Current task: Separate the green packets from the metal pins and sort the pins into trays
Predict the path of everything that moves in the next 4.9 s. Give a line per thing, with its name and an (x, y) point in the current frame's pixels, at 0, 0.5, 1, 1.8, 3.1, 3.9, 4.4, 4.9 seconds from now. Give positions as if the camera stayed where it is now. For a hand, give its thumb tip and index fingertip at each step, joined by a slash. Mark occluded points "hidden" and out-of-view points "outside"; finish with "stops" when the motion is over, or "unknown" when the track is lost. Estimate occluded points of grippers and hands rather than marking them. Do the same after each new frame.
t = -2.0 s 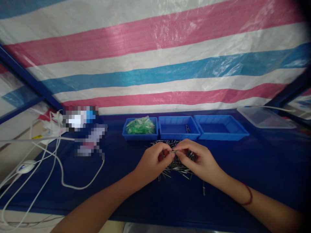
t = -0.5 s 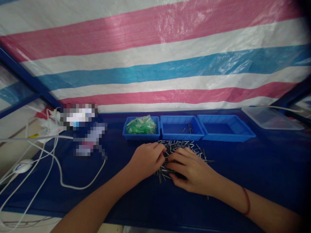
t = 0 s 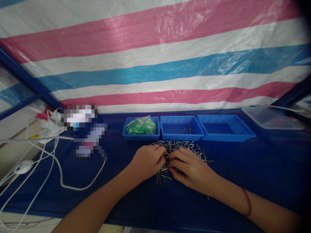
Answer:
thin metal pin: hidden (174, 155) (175, 155) (184, 127) stops
left hand: (162, 157)/(164, 157) (174, 160)/(173, 161) (177, 161)/(174, 163) (166, 148)/(169, 141) (175, 166)/(174, 166) (174, 156)/(174, 157) (175, 157)/(176, 158) (174, 156)/(173, 155)
right hand: (172, 168)/(170, 169) (179, 157)/(176, 156) (179, 155)/(179, 157) (189, 131)/(186, 126) (180, 156)/(176, 156) (178, 157)/(176, 158) (178, 155)/(177, 155) (180, 155)/(176, 155)

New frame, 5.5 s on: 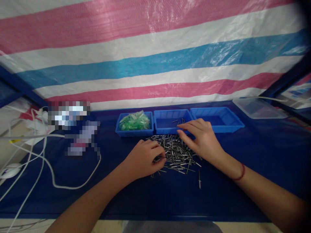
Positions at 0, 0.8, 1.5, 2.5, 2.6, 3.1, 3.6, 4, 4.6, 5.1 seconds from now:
left hand: (164, 160)/(163, 159) (168, 161)/(166, 160) (170, 165)/(167, 162) (170, 161)/(167, 161) (169, 161)/(167, 161) (166, 147)/(167, 149) (165, 145)/(165, 142) (167, 148)/(167, 144) (168, 148)/(168, 146) (171, 176)/(170, 164)
right hand: (179, 133)/(178, 129) (170, 149)/(168, 150) (170, 152)/(169, 154) (170, 151)/(169, 153) (170, 151)/(170, 153) (173, 149)/(170, 148) (172, 148)/(169, 148) (170, 150)/(167, 151) (172, 148)/(173, 149) (177, 131)/(178, 127)

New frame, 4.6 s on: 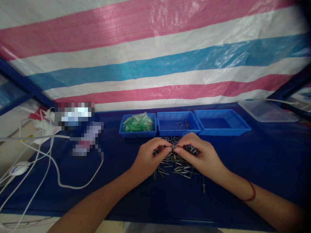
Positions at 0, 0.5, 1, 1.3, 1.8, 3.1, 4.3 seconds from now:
thin metal pin: hidden hidden hidden hidden hidden (172, 152) (172, 145)
left hand: (171, 150)/(172, 148) (175, 179)/(173, 166) (170, 172)/(169, 167) (166, 176)/(164, 170) (167, 172)/(166, 166) (172, 155)/(171, 141) (172, 151)/(171, 149)
right hand: (176, 150)/(177, 151) (181, 133)/(182, 129) (179, 143)/(176, 141) (178, 144)/(176, 143) (178, 145)/(175, 145) (176, 153)/(170, 152) (179, 147)/(173, 144)

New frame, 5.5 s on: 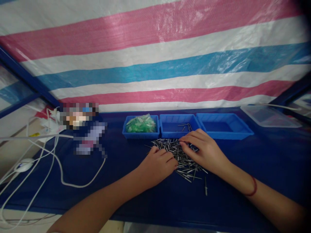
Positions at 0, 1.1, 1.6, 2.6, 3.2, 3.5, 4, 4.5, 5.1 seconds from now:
thin metal pin: hidden hidden (177, 144) (177, 150) (182, 126) hidden hidden hidden hidden
left hand: (177, 167)/(173, 166) (180, 193)/(181, 192) (180, 167)/(181, 163) (176, 154)/(176, 154) (172, 155)/(168, 158) (154, 157)/(149, 160) (164, 178)/(149, 175) (160, 167)/(157, 168) (160, 163)/(160, 165)
right hand: (183, 144)/(180, 144) (174, 162)/(172, 166) (181, 147)/(176, 146) (182, 153)/(178, 152) (187, 127)/(186, 124) (185, 138)/(182, 136) (177, 150)/(176, 150) (176, 153)/(174, 154) (170, 165)/(167, 163)

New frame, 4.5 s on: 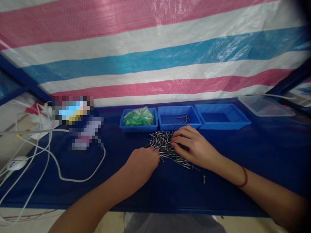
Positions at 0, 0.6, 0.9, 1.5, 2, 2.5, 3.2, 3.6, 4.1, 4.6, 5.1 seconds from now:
thin metal pin: hidden hidden hidden hidden hidden (169, 145) (173, 144) (171, 145) (183, 117) hidden hidden
left hand: (158, 159)/(156, 160) (159, 155)/(159, 157) (161, 159)/(157, 158) (155, 156)/(157, 159) (153, 154)/(156, 157) (168, 150)/(170, 149) (174, 149)/(173, 152) (174, 148)/(171, 149) (165, 145)/(166, 144) (160, 152)/(162, 151) (164, 158)/(163, 154)
right hand: (174, 145)/(172, 146) (168, 156)/(166, 155) (166, 160)/(162, 158) (166, 159)/(161, 157) (165, 159)/(160, 155) (171, 148)/(170, 150) (175, 147)/(177, 148) (177, 147)/(173, 144) (188, 124)/(185, 122) (178, 127)/(177, 126) (165, 146)/(166, 149)

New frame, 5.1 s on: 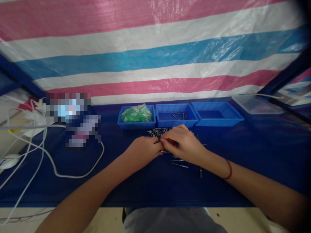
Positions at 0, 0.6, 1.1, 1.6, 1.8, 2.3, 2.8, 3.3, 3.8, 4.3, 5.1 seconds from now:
thin metal pin: hidden hidden hidden hidden hidden (165, 139) (166, 135) (167, 136) (167, 114) stops
left hand: (162, 154)/(161, 151) (160, 152)/(156, 149) (159, 152)/(155, 151) (155, 150)/(153, 152) (154, 149)/(153, 152) (164, 140)/(163, 140) (165, 136)/(162, 140) (166, 137)/(168, 139) (163, 136)/(169, 133) (179, 166)/(176, 164) (186, 168)/(187, 167)
right hand: (163, 141)/(164, 145) (162, 157)/(166, 158) (163, 152)/(164, 153) (159, 154)/(161, 153) (159, 150)/(162, 152) (168, 141)/(168, 144) (169, 138)/(168, 138) (172, 143)/(169, 140) (171, 117)/(170, 113) (191, 148)/(193, 154) (181, 146)/(181, 149)

